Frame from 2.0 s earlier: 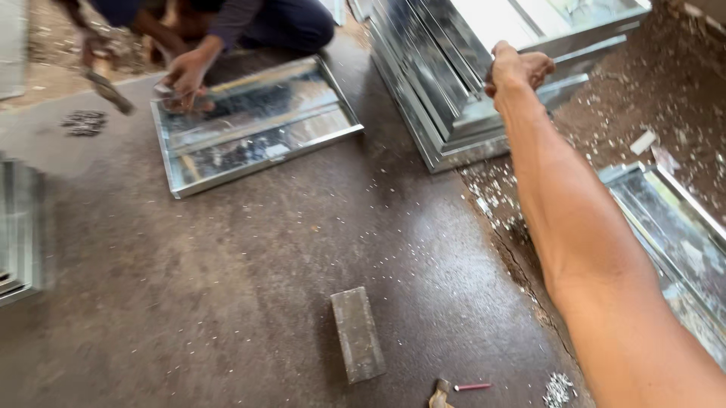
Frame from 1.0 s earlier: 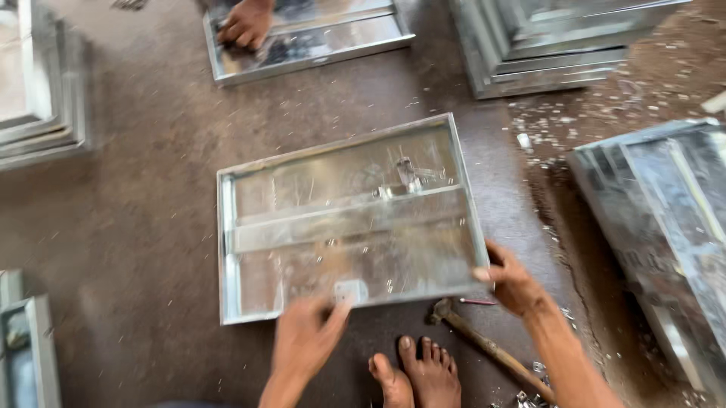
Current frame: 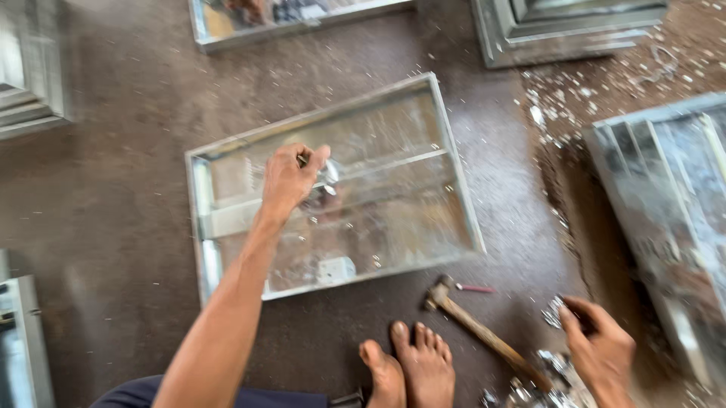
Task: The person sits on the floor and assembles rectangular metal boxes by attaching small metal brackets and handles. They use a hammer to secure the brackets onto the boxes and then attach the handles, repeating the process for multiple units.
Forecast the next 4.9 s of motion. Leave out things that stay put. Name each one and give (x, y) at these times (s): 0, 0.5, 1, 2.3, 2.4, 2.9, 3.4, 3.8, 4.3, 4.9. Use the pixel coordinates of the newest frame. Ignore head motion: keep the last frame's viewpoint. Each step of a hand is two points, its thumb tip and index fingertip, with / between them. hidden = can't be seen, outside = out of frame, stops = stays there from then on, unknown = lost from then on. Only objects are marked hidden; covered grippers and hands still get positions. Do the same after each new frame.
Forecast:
shallow rectangular metal tray: (335, 193) (335, 193) (335, 193) (335, 193) (335, 193) (335, 193) (335, 193) (333, 201) (288, 89) (355, 168)
curved metal handle: (329, 178) (330, 179) (350, 338) (369, 320) (378, 325) (380, 338) (383, 346) (375, 295) (293, 134) hidden
small metal bracket: (304, 160) hidden hidden (328, 312) stops
left hand: (328, 148)/(317, 152) (327, 177)/(321, 159) (338, 341)/(337, 318) (382, 342)/(370, 337) (387, 348)/(373, 346) (379, 362)/(370, 357) (326, 303)/(304, 284) (287, 275)/(292, 260) (274, 148)/(223, 57) (290, 206)/(284, 182)
right hand: (563, 312)/(568, 299) (561, 292)/(577, 291) (576, 290)/(581, 291) (406, 327)/(406, 317) (396, 329)/(396, 317) (385, 337)/(382, 322) (403, 322)/(396, 310) (408, 289)/(407, 279) (322, 107)/(326, 102) (397, 200)/(388, 169)

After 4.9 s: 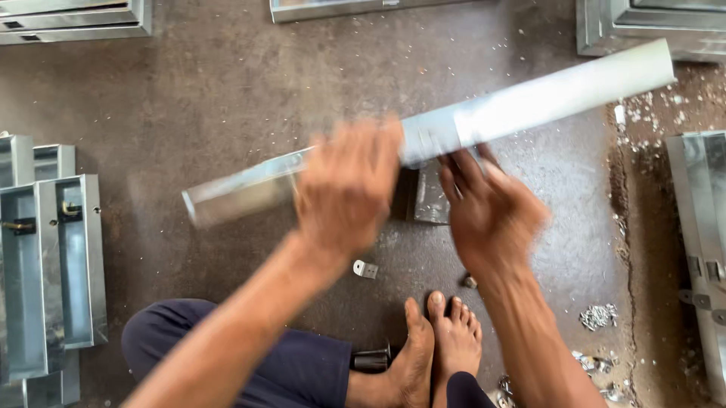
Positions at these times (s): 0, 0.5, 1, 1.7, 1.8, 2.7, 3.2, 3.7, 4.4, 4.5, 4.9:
shallow rectangular metal tray: (431, 134) (402, 172) (379, 144) (391, 146) (391, 148) (429, 117) (428, 54) (441, 58) (455, 52) (458, 50) (455, 173)
wooden-handled hammer: (470, 281) (470, 281) (520, 317) (486, 252) (487, 209) (545, 283) stops
curved metal handle: hidden hidden hidden hidden hidden (452, 143) (452, 143) (447, 92) (456, 91) (458, 90) hidden
left hand: (376, 154)/(379, 128) (368, 262)/(433, 230) (392, 226)/(442, 198) (386, 228)/(444, 203) (390, 225)/(447, 203) (425, 128)/(478, 81) (394, 49)/outside (409, 71)/(423, 15) (417, 76)/(437, 23) (417, 74)/(441, 19) (434, 262)/(464, 230)
right hand: (489, 167)/(475, 137) (452, 255)/(447, 238) (547, 360)/(570, 349) (509, 274)/(502, 273) (499, 263)/(495, 277) (594, 340)/(596, 330) (560, 256)/(559, 252) (410, 114)/(432, 103) (409, 107)/(420, 101) (408, 107)/(420, 101) (480, 243)/(461, 224)

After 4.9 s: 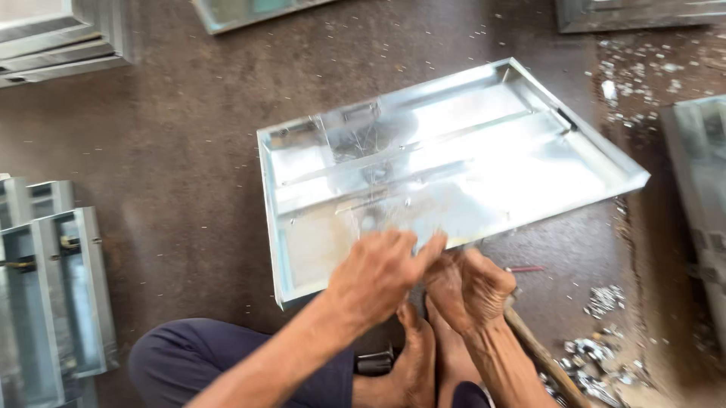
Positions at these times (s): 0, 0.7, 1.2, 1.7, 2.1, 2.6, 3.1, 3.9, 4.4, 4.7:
shallow rectangular metal tray: (425, 176) (452, 171) (448, 158) (453, 160) (454, 155) (398, 137) (382, 127) stops
wooden-handled hammer: (533, 346) (533, 346) (483, 268) (581, 307) (559, 330) (546, 343) (491, 333) stops
small metal bracket: (358, 274) (358, 274) (358, 274) (358, 274) (358, 274) (358, 274) (361, 281) (366, 271) (405, 281) (411, 282)
left hand: (415, 265)/(440, 230) (400, 255)/(448, 217) (402, 246)/(447, 213) (408, 252)/(452, 214) (400, 252)/(445, 214) (353, 210)/(380, 184) (372, 283)/(371, 264) (381, 274)/(359, 260) (409, 283)/(410, 264) (410, 288)/(408, 259)
right hand: (458, 242)/(440, 224) (510, 346)/(554, 317) (521, 322)/(514, 318) (544, 304)/(534, 307) (511, 320)/(519, 290) (576, 398)/(584, 394) (608, 304)/(615, 300) (476, 282)/(479, 277) (424, 289)/(424, 281) (422, 289)/(425, 280)

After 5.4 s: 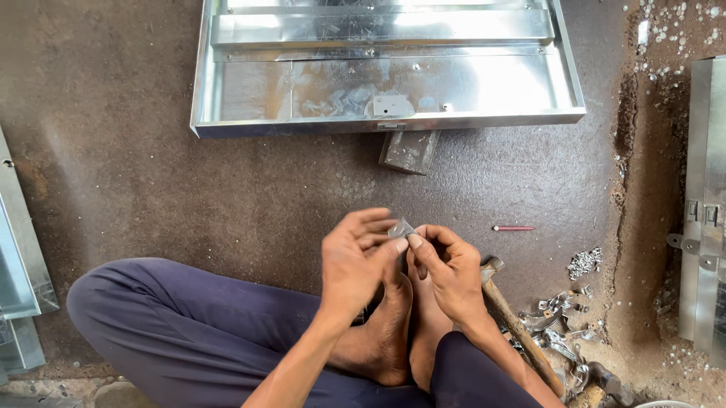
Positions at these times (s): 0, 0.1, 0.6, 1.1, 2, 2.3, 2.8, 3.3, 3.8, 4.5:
shallow rectangular metal tray: (383, 39) (383, 39) (383, 39) (383, 39) (383, 39) (383, 39) (383, 39) (360, 32) (360, 59) (353, 72)
small metal bracket: (400, 230) (398, 229) (401, 230) (408, 232) (414, 168) (426, 174) (426, 163) (426, 161) hidden hidden
left hand: (401, 243)/(389, 212) (398, 240)/(392, 220) (403, 242)/(395, 217) (403, 246)/(403, 224) (393, 173)/(400, 156) (410, 171)/(422, 161) (400, 179)/(427, 161) (256, 130)/(222, 86) (222, 144)/(223, 114) (247, 142)/(230, 127)
right hand: (414, 241)/(407, 234) (413, 241)/(406, 236) (434, 236)/(429, 227) (413, 240)/(409, 232) (397, 171)/(431, 138) (481, 245)/(494, 226) (440, 197)/(441, 178) (546, 122)/(552, 111) (549, 169)/(546, 149) (530, 170)/(542, 152)

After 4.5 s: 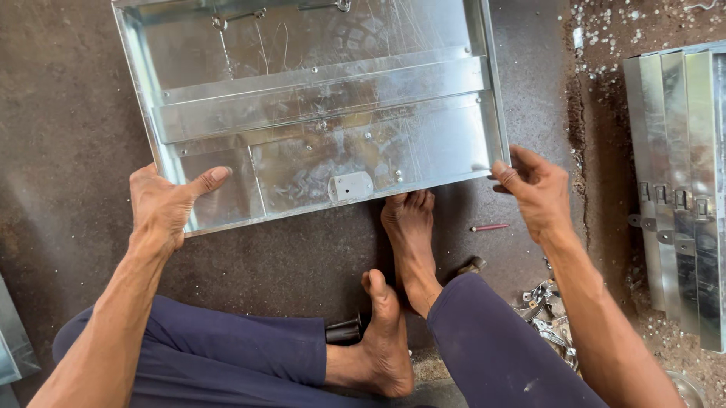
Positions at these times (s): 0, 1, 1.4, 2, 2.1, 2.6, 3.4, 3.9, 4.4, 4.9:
shallow rectangular metal tray: (321, 100) (322, 101) (322, 95) (321, 99) (322, 99) (319, 99) (604, 157) outside outside outside
wooden-handled hammer: (473, 266) (464, 207) (436, 203) (459, 201) (611, 263) (462, 218) (605, 310) stops
left hand: (226, 176)/(206, 163) (222, 174)/(205, 163) (223, 172)/(202, 158) (220, 172)/(201, 164) (220, 174)/(202, 167) (225, 174)/(200, 170) (400, 174)/(410, 121) (465, 231)/(458, 201) (347, 246)/(345, 225) (416, 221)/(400, 207)
right hand: (495, 173)/(505, 155) (477, 267)/(468, 271) (465, 254)/(473, 273) (488, 262)/(485, 278) (526, 283)/(506, 283) (484, 275)/(482, 282) (595, 308)/(618, 291) (691, 242)/outside (706, 231)/outside outside

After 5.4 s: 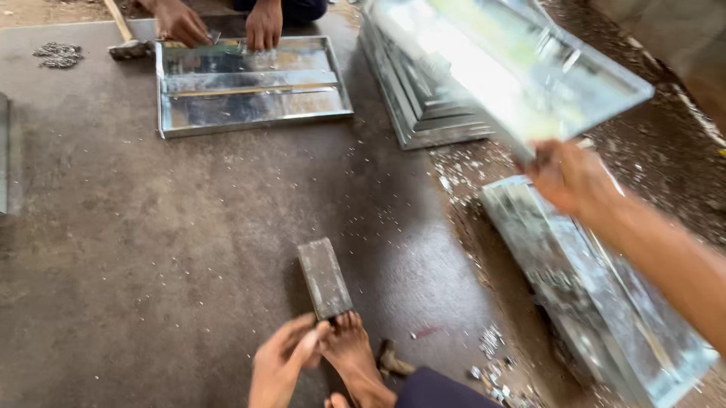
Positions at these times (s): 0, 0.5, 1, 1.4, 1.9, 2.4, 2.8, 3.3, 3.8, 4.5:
shallow rectangular metal tray: (516, 62) (341, 277) (281, 280) (280, 281) (280, 281) (280, 281) (280, 281) (280, 281) (247, 201) (245, 221)
curved metal handle: hidden (389, 225) (299, 205) outside outside (378, 375) (387, 389) (390, 381) (272, 239) (289, 218)
small metal bracket: hidden hidden hidden (323, 403) (277, 388) stops
left hand: (310, 336)/(308, 320) (289, 360)/(296, 357) (295, 212)/(299, 192) outside/(322, 385) outside/(289, 398) (365, 399)/(357, 377) outside/(364, 388) (288, 375)/(282, 353) (231, 231)/(211, 188) (236, 206)/(230, 188)
right hand: (544, 143)/(535, 145) (462, 359)/(448, 320) (411, 284)/(402, 263) (498, 349)/(497, 335) (485, 328)/(488, 324) (377, 368)/(372, 356) (393, 380)/(384, 355) (401, 356)/(395, 347) (293, 229)/(297, 224) (293, 206)/(305, 196)

